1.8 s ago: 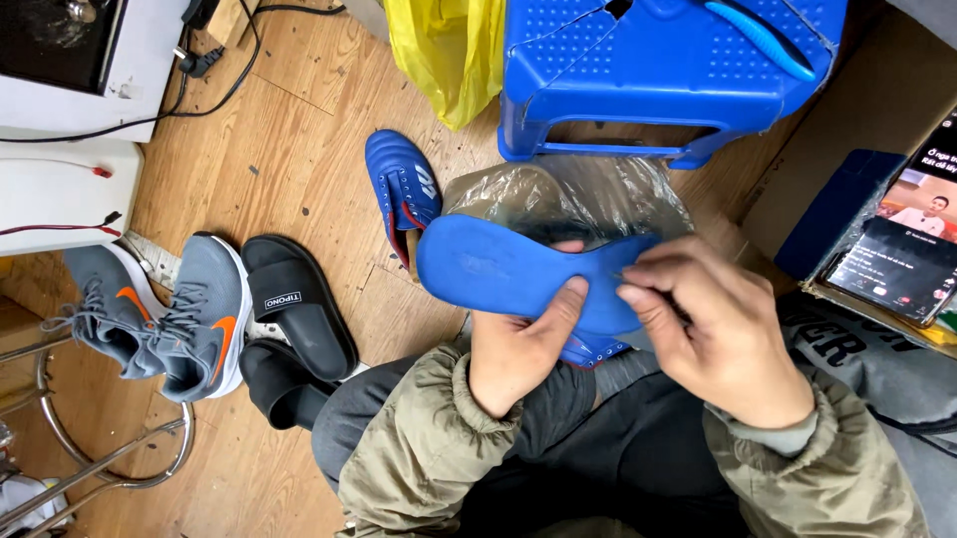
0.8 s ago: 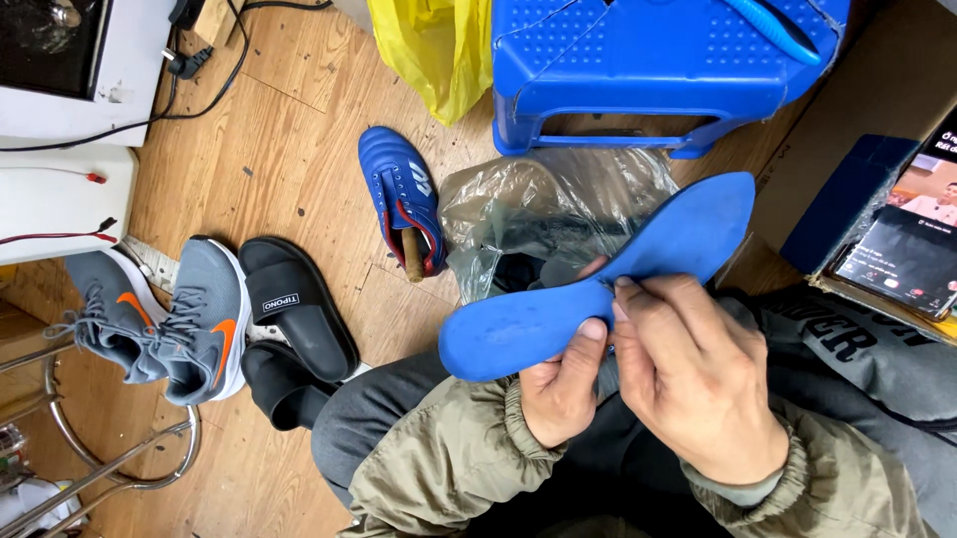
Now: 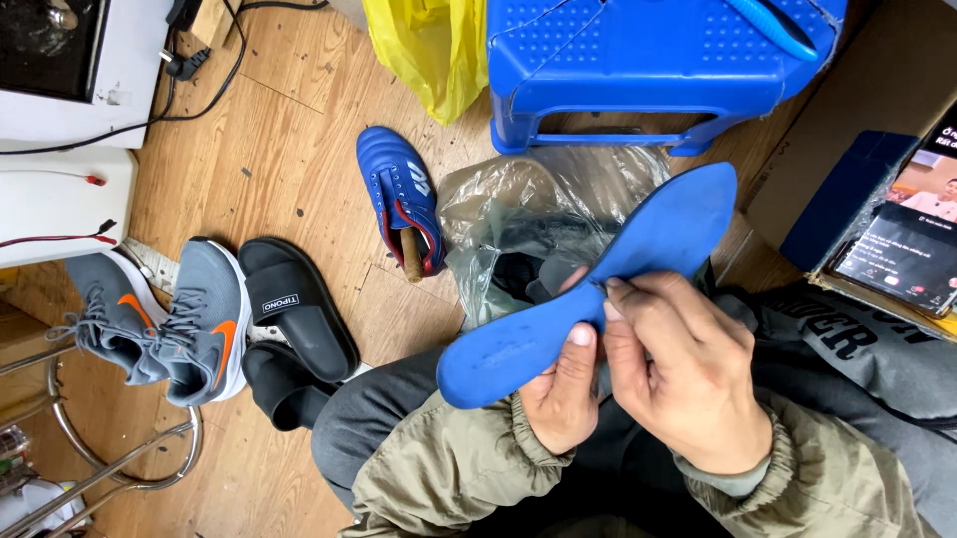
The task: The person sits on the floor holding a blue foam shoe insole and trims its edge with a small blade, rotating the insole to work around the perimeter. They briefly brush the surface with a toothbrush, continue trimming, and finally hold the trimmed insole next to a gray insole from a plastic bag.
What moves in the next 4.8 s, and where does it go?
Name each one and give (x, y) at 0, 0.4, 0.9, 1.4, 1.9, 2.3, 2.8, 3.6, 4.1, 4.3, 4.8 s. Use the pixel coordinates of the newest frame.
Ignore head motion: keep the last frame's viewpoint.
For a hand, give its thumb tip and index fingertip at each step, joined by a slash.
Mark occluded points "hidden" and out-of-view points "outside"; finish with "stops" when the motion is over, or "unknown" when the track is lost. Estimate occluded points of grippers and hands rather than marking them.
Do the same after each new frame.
blue foam insole: (591, 293) (591, 290) (594, 295) (572, 269) (619, 257) (654, 286) (577, 281) (569, 263) (577, 264) (592, 265) (563, 311)
small wooden-handled blade: (603, 285) (602, 281) (694, 231) (720, 223) (785, 189) (803, 188) (652, 288) (583, 341) (593, 335) (674, 242) (613, 299)
left hand: (579, 332)/(586, 278) (581, 326)/(587, 274) (572, 325)/(583, 275) (529, 314)/(555, 281) (466, 313)/(521, 225) (405, 303)/(567, 257) (528, 301)/(611, 259) (510, 292)/(588, 258) (522, 308)/(596, 272) (532, 313)/(608, 261) (559, 349)/(624, 255)
right hand: (607, 297)/(613, 285) (609, 291)/(612, 284) (703, 245)/(711, 252) (733, 233)/(722, 227) (798, 202)/(793, 200) (812, 202)/(806, 192) (675, 294)/(669, 274) (635, 342)/(610, 327) (643, 335)/(624, 325) (711, 250)/(703, 245) (662, 298)/(641, 289)

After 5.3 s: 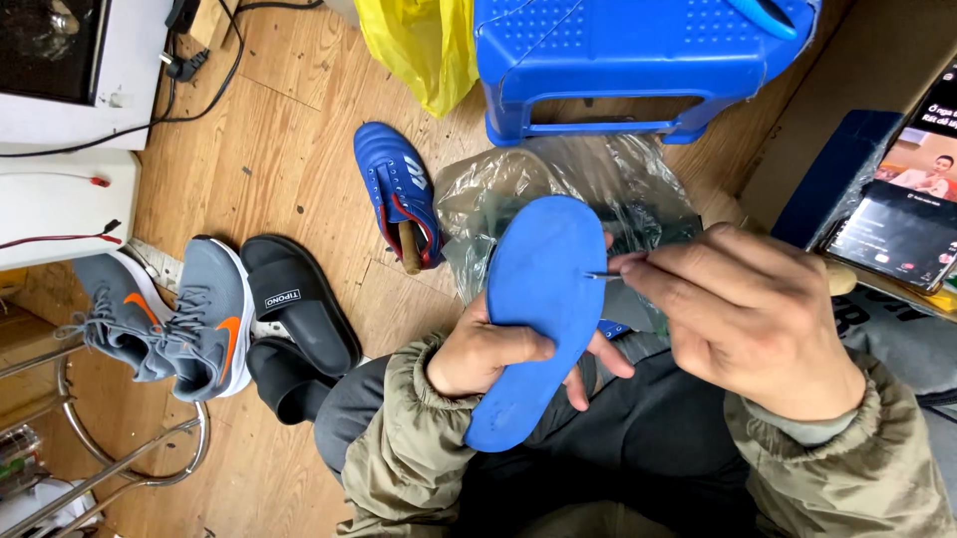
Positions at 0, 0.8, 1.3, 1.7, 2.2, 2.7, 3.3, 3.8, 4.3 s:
small wooden-handled blade: (606, 276) (604, 281) (605, 296) (617, 268) (598, 296) (595, 291) (604, 287) (611, 275) (613, 289)
right hand: (677, 291)/(630, 272) (680, 297)/(639, 274) (677, 304)/(634, 284) (685, 281)/(651, 264) (663, 301)/(627, 276) (664, 298)/(625, 273) (676, 296)/(637, 274) (682, 300)/(644, 276) (685, 294)/(645, 278)

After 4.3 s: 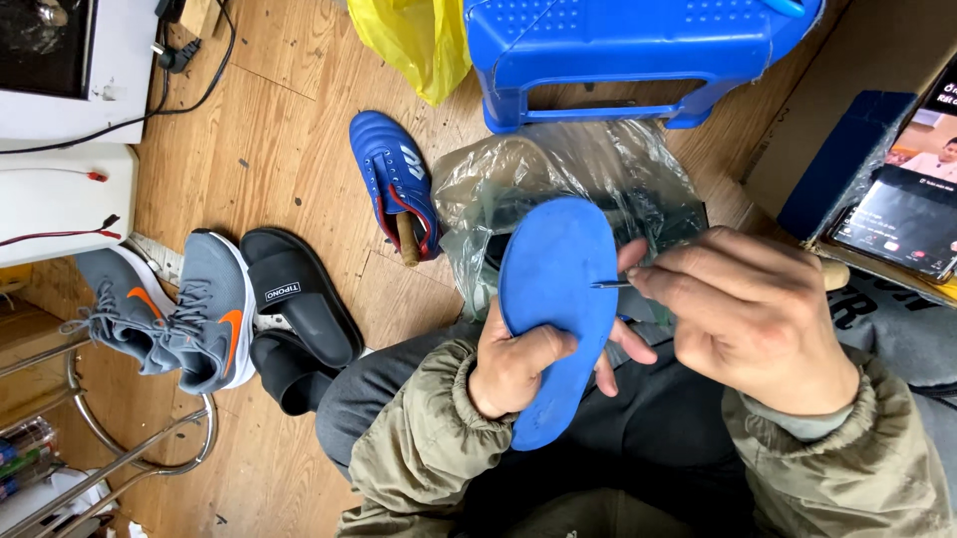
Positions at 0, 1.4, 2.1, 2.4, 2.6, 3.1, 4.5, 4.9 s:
blue foam insole: (556, 309) (548, 286) stops
small wooden-handled blade: (615, 284) (592, 264) (589, 271) (588, 273) (593, 262) (595, 267) (587, 275) (593, 264)
left hand: (562, 349)/(599, 228) (582, 287)/(587, 262) stops
right hand: (690, 289)/(648, 273) (614, 290)/(609, 269) (609, 287)/(610, 273) (612, 291)/(608, 274) (608, 283)/(608, 268) (614, 282)/(612, 272) (608, 286)/(607, 278) (606, 283)/(607, 271)

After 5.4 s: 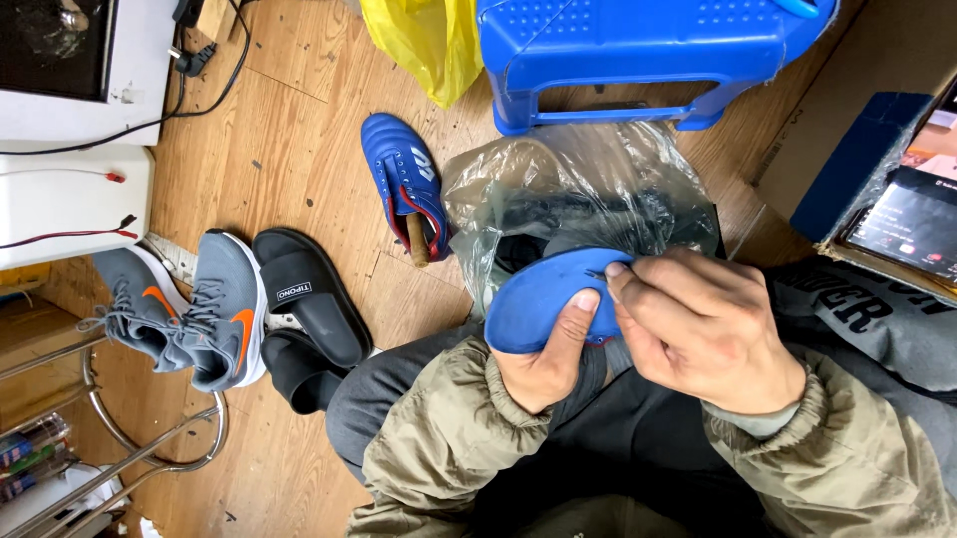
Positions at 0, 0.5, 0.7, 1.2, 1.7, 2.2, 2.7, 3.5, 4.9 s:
blue foam insole: (559, 291) (560, 289) (562, 289) (563, 292) (590, 277) (615, 251) (628, 240) (630, 246) (625, 248)
small wooden-handled blade: (600, 275) (599, 273) (603, 266) (599, 275) (632, 244) (620, 265) (613, 258) (597, 272) (584, 278)
left hand: (592, 292)/(601, 269) (589, 290)/(599, 267) (590, 293)/(595, 268) (592, 292)/(596, 266) (571, 293)/(604, 255) (575, 293)/(591, 234) (584, 297)/(599, 233) (582, 300)/(599, 239) (575, 303)/(591, 241)
right hand: (620, 286)/(618, 276) (618, 283)/(617, 277) (614, 284)/(616, 275) (615, 286)/(617, 278) (638, 257)/(646, 251) (630, 268)/(638, 259) (624, 272)/(625, 257) (614, 283)/(616, 273) (598, 291)/(598, 279)

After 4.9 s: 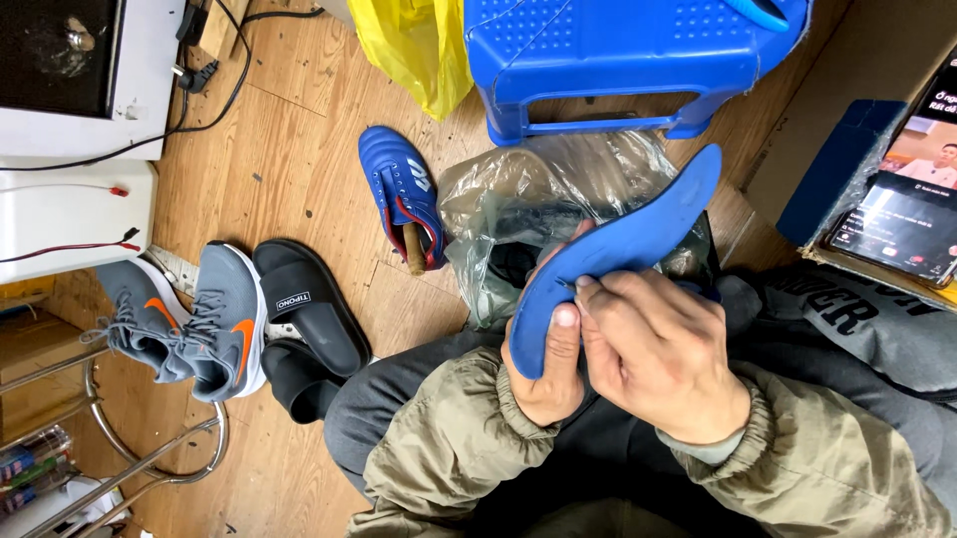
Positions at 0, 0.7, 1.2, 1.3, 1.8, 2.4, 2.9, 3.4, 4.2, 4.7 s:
blue foam insole: (613, 254) (608, 251) (614, 250) (598, 258) (609, 249) (620, 242) (637, 239) stops
small wooden-handled blade: (573, 284) (587, 270) (578, 277) (609, 249) (589, 263) (595, 265) (591, 272) (585, 275) stops
left hand: (564, 309)/(580, 248) (566, 307)/(582, 250) (567, 298)/(593, 238) (568, 299)/(590, 240) (571, 316)/(585, 231) (582, 305)/(587, 240) (588, 320)/(595, 238) (583, 334)/(598, 246) stops
right hand: (586, 297)/(586, 285) (588, 282)/(594, 275) (595, 285)/(599, 283) (610, 269)/(614, 266) (602, 287)/(598, 275) (612, 293)/(607, 274) (614, 290)/(608, 270) (609, 290)/(605, 275) (608, 292)/(605, 284) (607, 283)/(611, 281)

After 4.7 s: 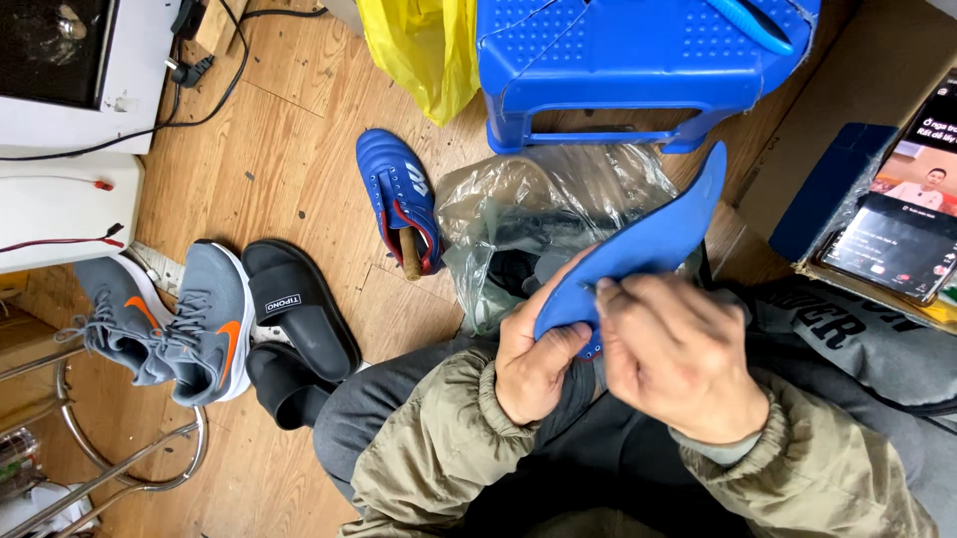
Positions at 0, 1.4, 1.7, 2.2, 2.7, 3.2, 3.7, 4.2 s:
blue foam insole: (636, 254) (638, 227) (627, 223) (618, 225) (626, 233) (631, 228) stops
small wooden-handled blade: (591, 287) (605, 295) (609, 288) (624, 262) (603, 295) (596, 302) (611, 291) (613, 283)
left hand: (577, 335)/(592, 253) (600, 328)/(605, 250) (595, 324)/(596, 244) stops
right hand: (609, 290)/(613, 287) (633, 322)/(625, 305) (633, 308)/(634, 303) (639, 298)/(640, 291) (616, 310)/(616, 305) (619, 318)/(618, 311) (643, 313)/(636, 297) (646, 315)/(636, 298)

